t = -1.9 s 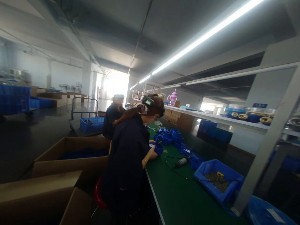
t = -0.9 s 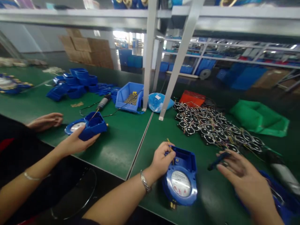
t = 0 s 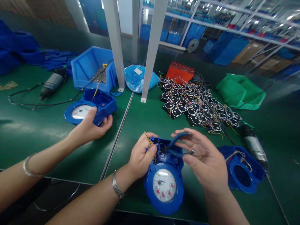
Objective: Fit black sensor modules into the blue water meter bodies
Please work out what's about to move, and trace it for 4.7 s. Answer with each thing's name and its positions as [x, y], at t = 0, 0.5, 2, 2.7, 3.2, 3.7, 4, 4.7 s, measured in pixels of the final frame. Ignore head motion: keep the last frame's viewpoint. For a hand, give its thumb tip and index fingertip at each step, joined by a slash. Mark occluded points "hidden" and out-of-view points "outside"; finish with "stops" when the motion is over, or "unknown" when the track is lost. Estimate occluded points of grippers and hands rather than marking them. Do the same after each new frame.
blue water meter body: [164, 176] [163, 175] [170, 179] [167, 170] [169, 173] [177, 191] [177, 195] [177, 195]
blue-handled cutting pliers: [177, 146] [175, 146] [215, 163] stops
black sensor module with wires: hidden hidden hidden [184, 123] [190, 124] [198, 125] [198, 142] [180, 160]
left hand: [154, 146]/[157, 150] [153, 146]/[158, 147] [153, 148]/[158, 143] [154, 147]/[157, 150] [153, 149]/[157, 149] [163, 155]/[167, 153] [185, 148]/[177, 134] [152, 170]/[156, 167]
right hand: [181, 153]/[186, 130] [179, 153]/[184, 131] [204, 126]/[205, 124] [184, 125]/[187, 128] unknown

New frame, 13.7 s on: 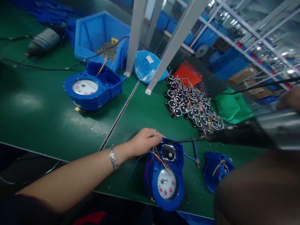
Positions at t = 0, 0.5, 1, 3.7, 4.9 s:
blue water meter body: [165, 175] [151, 170] [140, 168] [269, 200] [269, 200]
blue water meter body: [93, 86] [93, 86] [93, 86] [131, 131] [155, 151]
electric screwdriver: hidden [249, 128] [232, 157] [247, 172] [247, 172]
blue meter housing with round opening: [218, 171] [218, 171] [218, 171] [218, 171] [202, 177]
left hand: [162, 138]/[167, 142] [164, 140]/[166, 142] [166, 140]/[166, 142] [135, 128]/[130, 114] [156, 162]/[147, 138]

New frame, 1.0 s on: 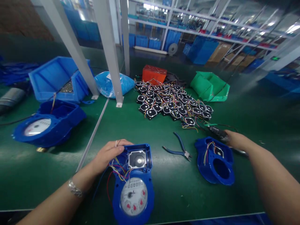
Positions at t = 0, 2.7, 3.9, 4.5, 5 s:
blue water meter body: [133, 184] [261, 164] stops
blue water meter body: [49, 124] [102, 150] [119, 162] stops
electric screwdriver: [223, 136] [223, 142] stops
blue meter housing with round opening: [216, 161] [216, 161] [186, 170] [176, 182] [174, 186]
left hand: [126, 146]/[134, 148] [94, 146]/[90, 134] [112, 175]/[98, 153] [163, 193]/[157, 204] [164, 199]/[168, 215]
right hand: [227, 140]/[221, 133] [233, 184]/[238, 170] [205, 208]/[195, 199] [195, 216]/[188, 213] [193, 217]/[186, 215]

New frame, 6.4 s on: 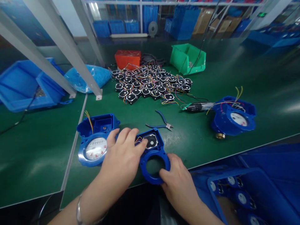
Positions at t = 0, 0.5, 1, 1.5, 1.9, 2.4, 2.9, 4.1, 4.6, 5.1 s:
blue meter housing with round opening: [151, 156] [152, 157] [151, 156] [152, 155] [151, 153] [149, 152] [150, 152] [95, 153] [26, 130] [26, 123]
left hand: [140, 147]/[145, 141] [140, 141]/[141, 142] [138, 143]/[137, 147] [136, 146]/[138, 151] [139, 148]/[141, 150] [139, 148]/[141, 147] [139, 143]/[141, 147] [59, 125]/[74, 130] [4, 128]/[7, 136] [7, 115]/[2, 119]
right hand: [166, 175]/[164, 176] [160, 180]/[156, 165] [153, 182]/[147, 173] [155, 180]/[147, 173] [154, 173]/[147, 171] stops

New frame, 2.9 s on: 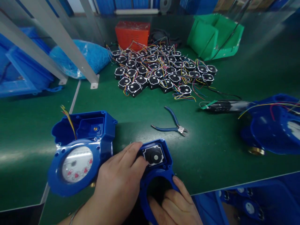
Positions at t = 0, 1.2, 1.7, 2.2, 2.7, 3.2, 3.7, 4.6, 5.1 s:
blue water meter body: [82, 154] [82, 154] [82, 154] [82, 154] [84, 151] [116, 171] [118, 171] [111, 172] [110, 172]
blue-handled cutting pliers: [172, 125] [172, 125] [172, 125] [172, 125] [172, 125] [161, 121] hidden [90, 133] [93, 133]
blue meter housing with round opening: [156, 175] hidden outside outside stops

